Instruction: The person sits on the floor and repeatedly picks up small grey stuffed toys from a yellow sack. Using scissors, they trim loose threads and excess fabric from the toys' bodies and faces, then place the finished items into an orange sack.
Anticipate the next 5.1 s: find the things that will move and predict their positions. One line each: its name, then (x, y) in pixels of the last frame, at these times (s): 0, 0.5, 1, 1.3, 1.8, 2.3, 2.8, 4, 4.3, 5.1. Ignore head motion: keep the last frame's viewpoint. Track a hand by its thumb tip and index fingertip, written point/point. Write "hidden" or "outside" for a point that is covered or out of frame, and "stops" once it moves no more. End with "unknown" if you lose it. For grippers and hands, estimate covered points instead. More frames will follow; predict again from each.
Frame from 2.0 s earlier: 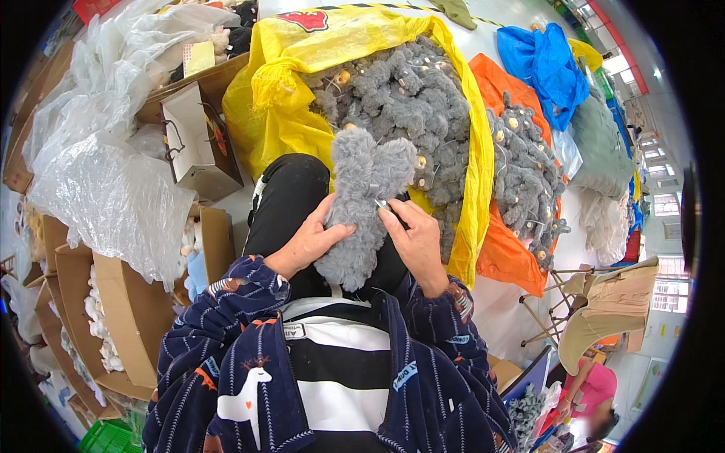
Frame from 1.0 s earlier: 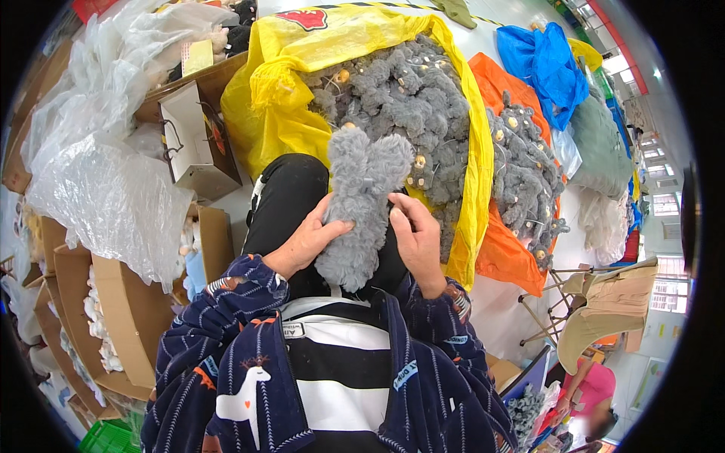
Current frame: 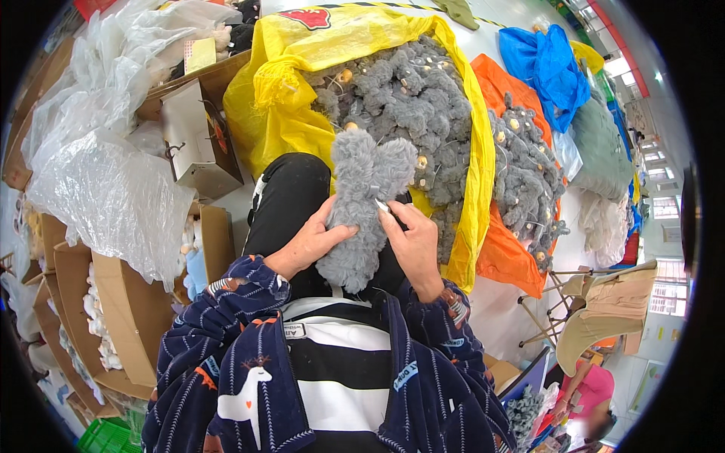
grey plush bunny doll: (360, 211) (359, 209) (328, 191) (347, 197) hidden hidden hidden hidden hidden hidden
small metal thread snips: (385, 208) (385, 211) (368, 272) hidden hidden hidden (412, 224) (437, 165) (305, 207) (498, 200)
large yellow woven sack: (368, 125) (368, 125) (368, 125) (368, 125) (368, 125) (368, 125) (379, 137) (388, 103) (378, 114) (385, 134)
left hand: (354, 228)/(354, 197) (352, 226)/(353, 196) (329, 225)/(331, 189) (325, 232)/(332, 187) (329, 221)/(338, 203) (327, 230)/(335, 218) (327, 236)/(335, 224) (364, 214)/(372, 206) (297, 187)/(308, 182) (338, 164)/(343, 155)
right hand: (385, 216)/(389, 207) (370, 212)/(379, 193) (367, 226)/(358, 236) (402, 217)/(393, 216) (490, 193)/(485, 192) (368, 213)/(380, 200) (399, 225)/(397, 221) (427, 152)/(425, 165) (288, 199)/(303, 210) (488, 193)/(483, 194)

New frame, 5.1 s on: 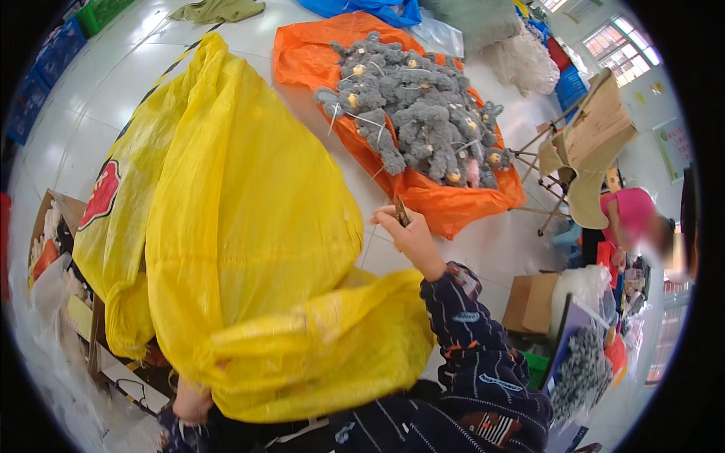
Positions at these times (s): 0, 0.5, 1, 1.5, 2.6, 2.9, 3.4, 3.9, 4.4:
grey plush bunny doll: hidden hidden hidden hidden hidden hidden hidden (284, 269) (247, 282)
small metal thread snips: (401, 213) (364, 161) (349, 142) (319, 106) (485, 165) hidden hidden hidden hidden
large yellow woven sack: (244, 238) (254, 223) (251, 222) (249, 223) (238, 205) stops
orange woven sack: (402, 122) (413, 137) (405, 143) (378, 129) (407, 91) stops
left hand: (222, 364)/(219, 345) (210, 355)/(206, 344) (220, 336)/(217, 327) (229, 322)/(226, 311) (364, 363)/(365, 334) (322, 356)/(322, 338) (300, 346)/(299, 327) (273, 312)/(258, 297) (269, 312)/(274, 289)
right hand: (382, 219)/(379, 220) (365, 166)/(365, 153) (375, 147)/(378, 147) (305, 123)/(303, 123) (460, 163)/(456, 158) (294, 243)/(294, 226) (292, 272)/(295, 244) (311, 277)/(297, 272) (347, 228)/(346, 210)

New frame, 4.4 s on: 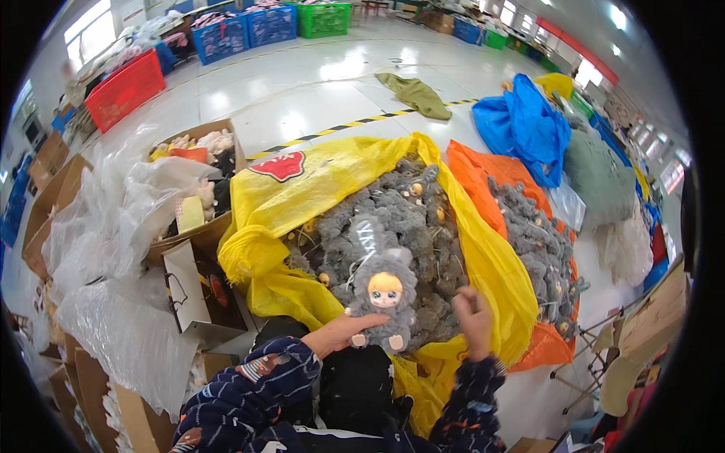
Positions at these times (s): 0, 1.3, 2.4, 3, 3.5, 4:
grey plush bunny doll: (383, 292) (339, 351) (315, 371) (295, 357) (300, 352) (281, 340)
small metal thread snips: hidden (406, 347) (406, 380) (339, 410) (352, 395) (332, 407)
left hand: (385, 317)/(392, 309) (333, 390)/(344, 367) (315, 407)/(318, 382) (304, 394)/(310, 369) (308, 390)/(307, 366) (268, 381)/(279, 350)
right hand: (456, 303)/(460, 293) (381, 347)/(377, 337) (379, 374)/(375, 365) (325, 407)/(329, 396) (335, 393)/(336, 389) (319, 404)/(317, 399)

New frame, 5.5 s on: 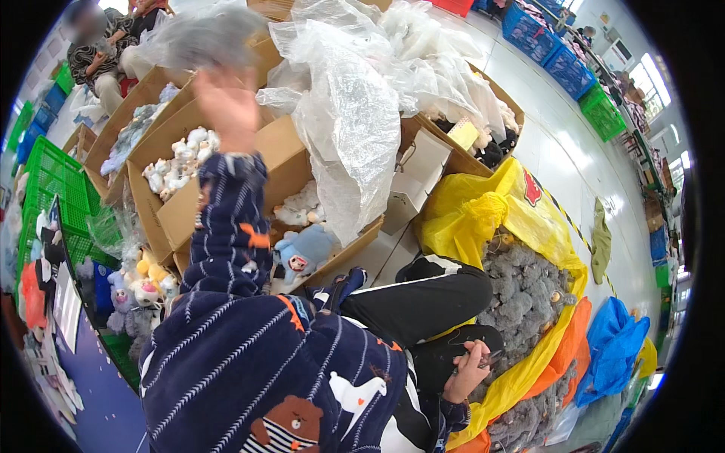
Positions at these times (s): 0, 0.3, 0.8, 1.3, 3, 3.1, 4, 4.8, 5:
grey plush bunny doll: hidden hidden (472, 335) (470, 337) (481, 369) (484, 370) (465, 341) (464, 347) (465, 349)
left hand: (219, 89)/(227, 69) (375, 157)/(379, 149) (467, 321)/(476, 321) (459, 332)/(467, 332) (457, 367)/(488, 348) (462, 366)/(491, 349) (490, 322)/(495, 316) (488, 312)/(494, 313) (492, 321)/(499, 319)
right hand: (479, 345)/(476, 340) (496, 349)/(495, 345) (477, 356)/(478, 357) (475, 352)/(472, 352) (492, 370)/(502, 353) (492, 371)/(505, 356) (481, 343)/(487, 337) (484, 349)/(486, 342) (484, 351)/(486, 343)

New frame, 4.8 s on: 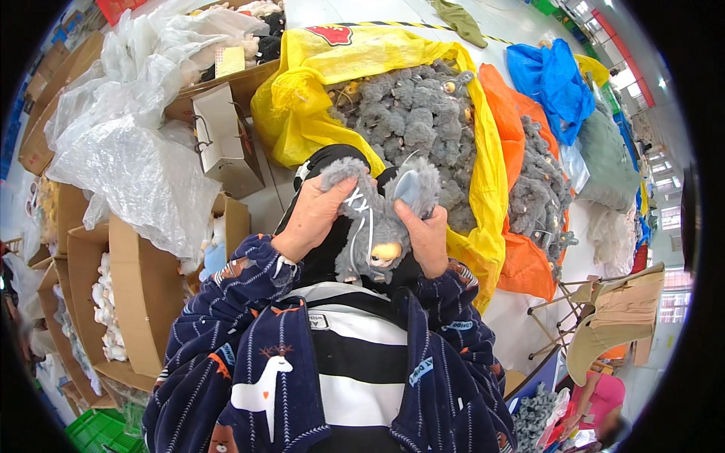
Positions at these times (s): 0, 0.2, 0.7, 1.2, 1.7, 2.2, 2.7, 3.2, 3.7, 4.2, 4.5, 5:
grey plush bunny doll: (376, 224) (377, 225) (389, 219) (381, 211) (387, 207) (379, 210) (374, 221) (378, 219) (388, 215) (370, 192) (370, 185) (366, 175)
small metal thread snips: hidden hidden (444, 211) (438, 210) (431, 210) (402, 230) (370, 249) (409, 232) (446, 216) (404, 255) (399, 251) (410, 234)
left hand: (353, 179)/(365, 171) (361, 185)/(375, 171) (370, 258)/(378, 237) (365, 249)/(375, 236) (319, 201)/(310, 173) (369, 251)/(374, 228) (360, 270)/(370, 255) (367, 253)/(373, 242) (370, 250)/(374, 232) (368, 228)/(372, 212) (364, 227)/(371, 205) (365, 225)/(370, 199)
right hand: (397, 206)/(396, 197) (400, 207)/(398, 197) (418, 203)/(416, 189) (389, 224)/(393, 199) (394, 218)/(400, 193) (385, 248)/(398, 207) (377, 258)/(382, 229) (386, 231)/(393, 214) (421, 203)/(422, 195) (387, 255)/(393, 239) (384, 246)/(393, 236) (392, 236)/(392, 230)

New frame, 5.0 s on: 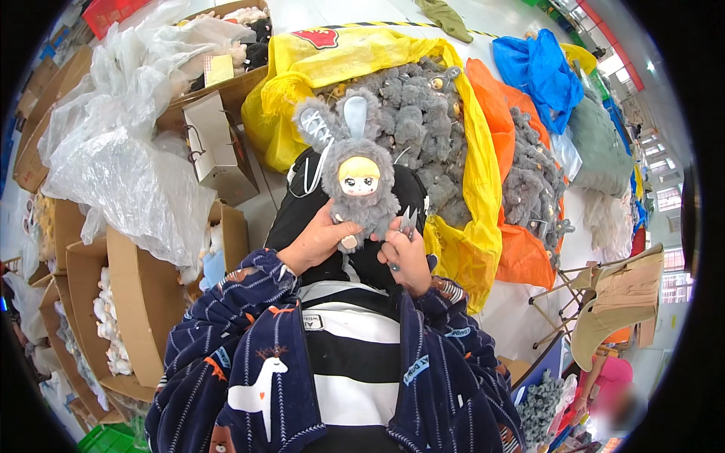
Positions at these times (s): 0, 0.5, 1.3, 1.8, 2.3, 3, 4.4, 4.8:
grey plush bunny doll: (358, 174) (350, 166) (328, 187) (345, 179) (538, 149) hidden hidden hidden
grey plush bunny doll: hidden hidden hidden (435, 197) (435, 197) (441, 185) (375, 219) (399, 207)
small metal thread snips: (406, 230) (404, 232) hidden hidden hidden (473, 191) (419, 216) (448, 210)
left hand: (360, 224)/(363, 198) (358, 204)/(353, 185) (321, 198)/(334, 187) (347, 187)/(352, 172) (373, 181)/(382, 175) (383, 195)/(392, 191) (353, 204)/(365, 196) (297, 188)/(296, 173)
right hand: (387, 233)/(387, 227) (379, 237)/(380, 229) (366, 250)/(382, 214) (398, 225)/(395, 204) (477, 191)/(473, 195) (460, 195)/(458, 194) (390, 212)/(394, 197) (419, 203)/(424, 195)

